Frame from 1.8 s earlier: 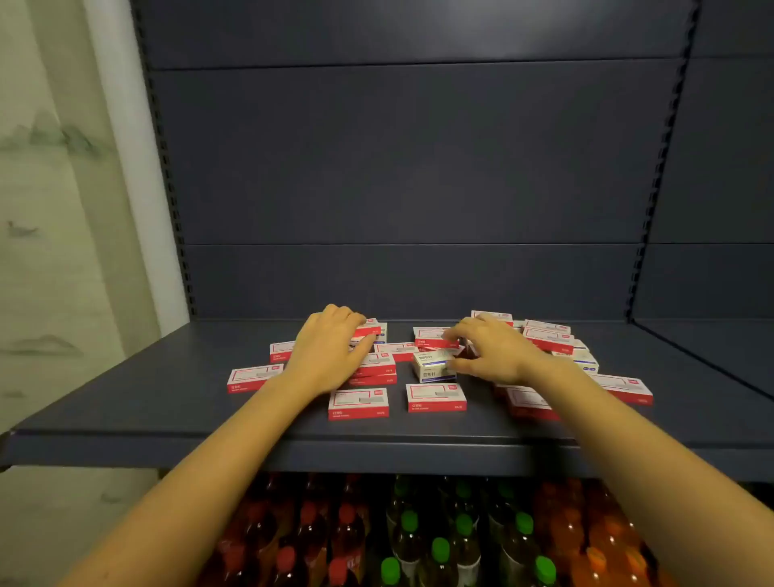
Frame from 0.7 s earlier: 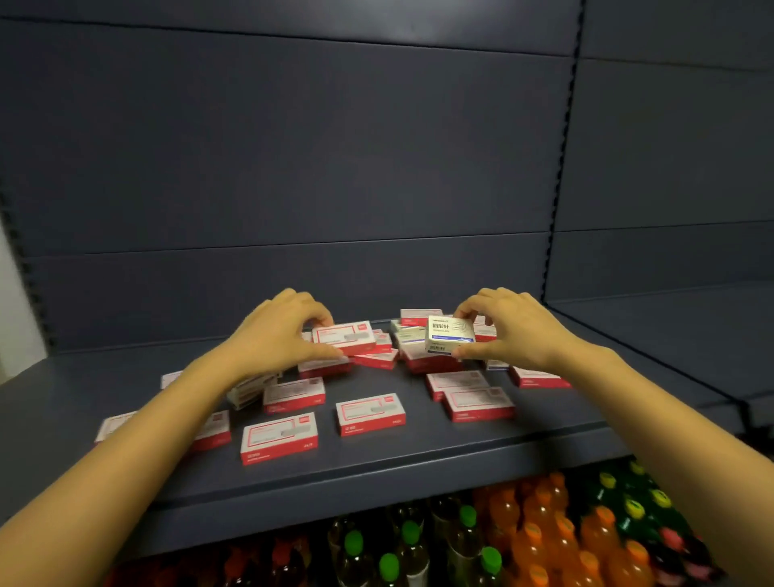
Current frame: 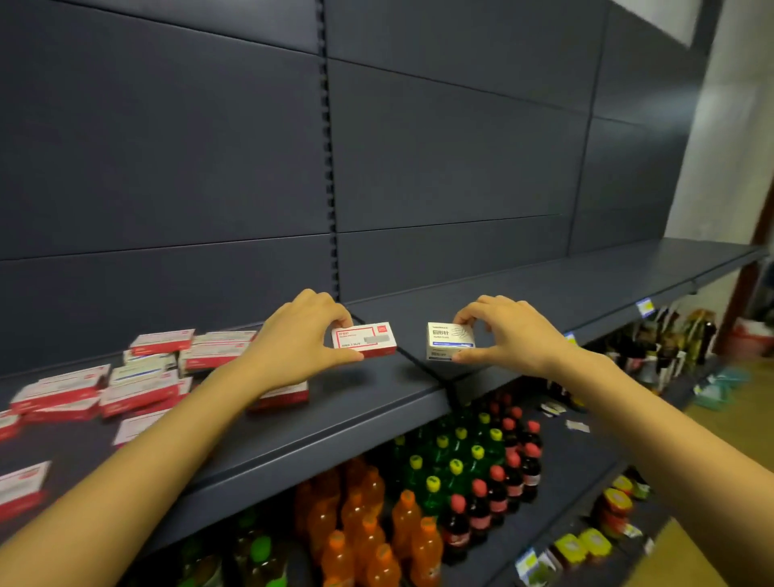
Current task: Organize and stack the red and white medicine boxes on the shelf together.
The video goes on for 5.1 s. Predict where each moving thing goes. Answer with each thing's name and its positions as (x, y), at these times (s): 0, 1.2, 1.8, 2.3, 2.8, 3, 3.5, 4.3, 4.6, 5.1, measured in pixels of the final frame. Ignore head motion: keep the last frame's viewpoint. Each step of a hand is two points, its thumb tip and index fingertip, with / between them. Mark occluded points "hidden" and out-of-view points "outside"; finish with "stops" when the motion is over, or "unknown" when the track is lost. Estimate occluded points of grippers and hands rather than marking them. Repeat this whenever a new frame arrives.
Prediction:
white and blue medicine box: (450, 341) (515, 313) stops
red and white medicine box: (364, 339) (509, 280) (584, 282) (608, 291) stops
red and white medicine box: (140, 428) (140, 428) (140, 428) (140, 428) (140, 428) (140, 428) (140, 428) (140, 428) (140, 428) (171, 449)
red and white medicine box: (281, 395) (281, 395) (281, 395) (281, 395) (281, 395) (281, 395) (281, 395) (281, 395) (274, 389) (285, 364)
left hand: (366, 349)/(355, 321) (514, 285)/(496, 271) (590, 287)/(569, 277) (614, 292)/(593, 288) (559, 283)/(541, 285) (541, 299)/(518, 299) (460, 380)/(423, 388) (224, 463)/(181, 463) (168, 444)/(139, 435) (168, 461)/(150, 430)
right hand: (449, 351)/(449, 321) (541, 297)/(526, 285) (611, 270)/(596, 269) (631, 269)/(615, 268) (585, 272)/(567, 268) (567, 279)/(548, 273) (490, 324)/(464, 317) (300, 397)/(328, 374) (273, 400)/(285, 383) (285, 371)/(280, 348)

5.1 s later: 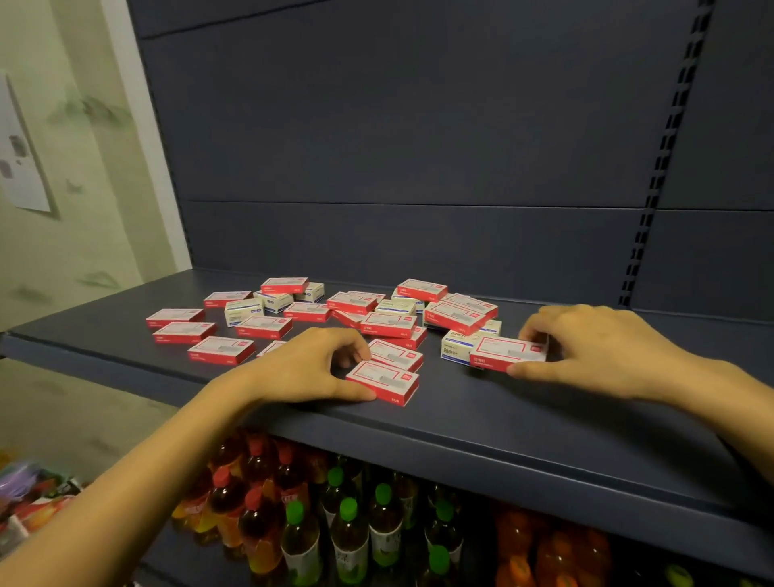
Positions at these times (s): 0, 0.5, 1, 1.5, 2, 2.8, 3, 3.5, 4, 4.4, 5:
red and white medicine box: (383, 381) (395, 358) (661, 413) outside outside outside outside outside stops
red and white medicine box: (508, 355) (540, 357) outside hidden hidden hidden hidden hidden hidden hidden hidden
left hand: (376, 390)/(377, 358) (390, 376)/(391, 338) (662, 440)/(635, 382) outside unknown
right hand: (502, 363)/(511, 335) (533, 371)/(544, 337) outside unknown

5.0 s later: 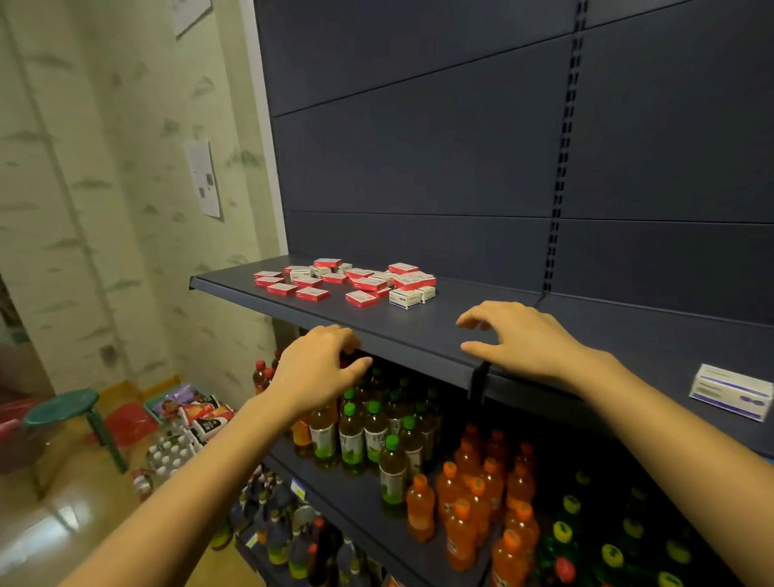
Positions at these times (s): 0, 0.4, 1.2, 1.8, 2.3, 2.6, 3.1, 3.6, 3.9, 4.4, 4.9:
red and white medicine box: (422, 277) (422, 277) (422, 277) (422, 277) (419, 277) (424, 263) (536, 292) outside outside outside outside
red and white medicine box: (410, 282) (410, 282) (406, 282) (408, 279) (428, 283) (454, 286) (609, 343) outside outside hidden outside
left hand: (374, 351)/(364, 337) (348, 301)/(342, 293) (380, 263)/(382, 260) (399, 266)/(409, 260) (412, 282)/(425, 275) (419, 271)/(431, 260) (530, 309)/(547, 290) outside outside outside outside
right hand: (457, 337)/(450, 313) (413, 286)/(414, 274) (391, 282)/(424, 277) (395, 278)/(419, 272) (414, 286)/(442, 285) (441, 290)/(473, 291) (600, 355)/(661, 359) outside unknown

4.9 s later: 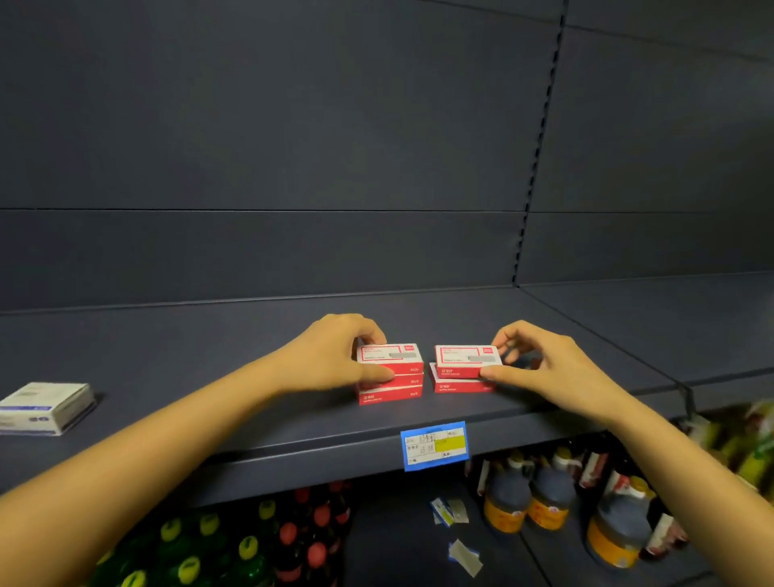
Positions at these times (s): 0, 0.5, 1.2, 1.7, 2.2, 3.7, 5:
red and white medicine box: (467, 361) (450, 372) stops
white and blue medicine box: outside outside outside outside outside outside (28, 375)
left hand: (393, 370)/(387, 345) (275, 331)/(262, 318) outside unknown
right hand: (482, 373)/(492, 354) (399, 334)/(390, 308) outside outside outside outside (5, 400)/(47, 360)

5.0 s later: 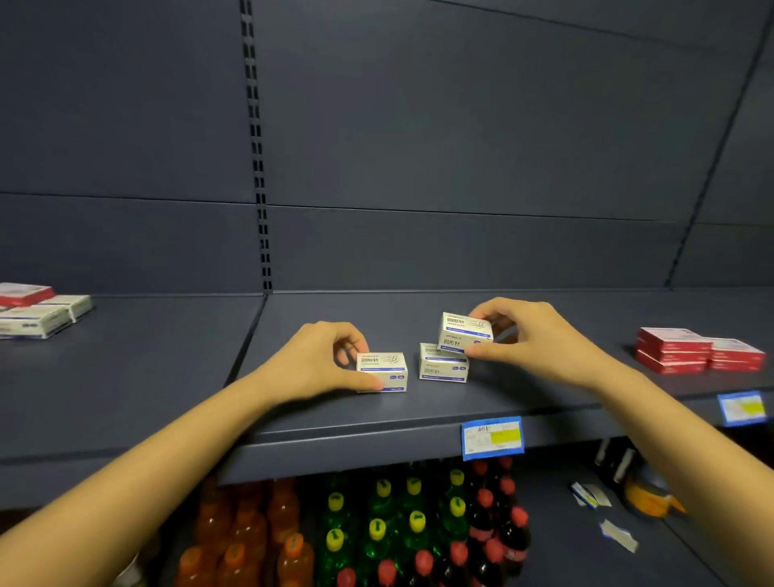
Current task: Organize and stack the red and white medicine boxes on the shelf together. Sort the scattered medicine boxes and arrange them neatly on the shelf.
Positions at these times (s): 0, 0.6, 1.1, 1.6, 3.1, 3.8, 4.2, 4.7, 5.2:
white and blue medicine box: (464, 334) (445, 340) stops
red and white medicine box: outside outside outside outside outside (311, 329) (532, 346) (663, 322) (677, 323)
red and white medicine box: outside outside outside outside (42, 315) (414, 340) (642, 379) (772, 355) (748, 327)
left hand: (384, 384)/(370, 358) (310, 348)/(299, 337) outside outside outside (292, 346)/(302, 311) (523, 358)/(519, 323) (666, 328)/(649, 303) (681, 329)/(662, 311)
right hand: (463, 351)/(464, 325) (406, 328)/(398, 298) (169, 345)/(161, 318) outside/(12, 302) (25, 326)/(67, 297) (416, 356)/(428, 321) (660, 397)/(650, 362) outside (769, 336)/(745, 318)

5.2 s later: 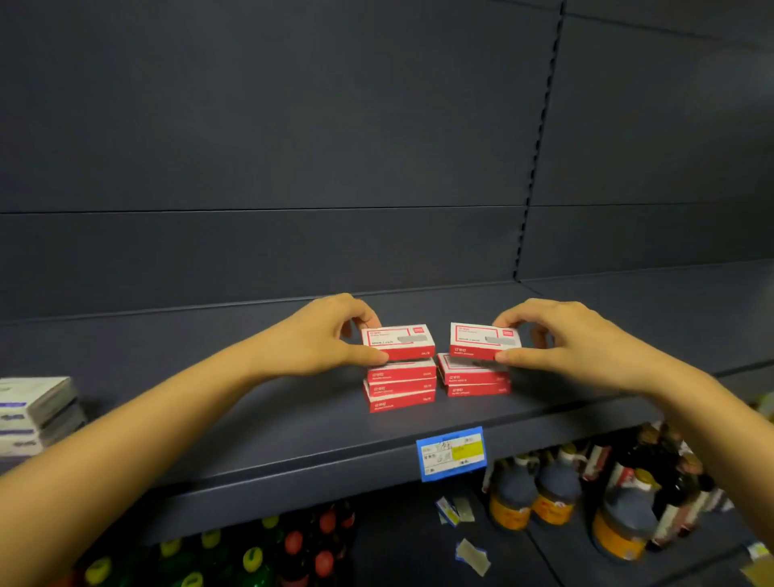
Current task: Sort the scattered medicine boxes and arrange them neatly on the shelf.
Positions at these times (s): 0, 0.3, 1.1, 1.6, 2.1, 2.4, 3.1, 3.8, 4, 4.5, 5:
red and white medicine box: (398, 343) (398, 351) hidden hidden hidden hidden hidden hidden hidden (364, 359) (364, 359)
red and white medicine box: (484, 341) (478, 356) hidden hidden hidden hidden hidden hidden hidden (429, 374) (429, 374)
left hand: (388, 353)/(385, 327) (387, 356)/(381, 333) outside unknown
right hand: (494, 355)/(487, 329) (485, 368)/(474, 343) (184, 386)/(151, 364) outside outside outside outside outside outside outside outside

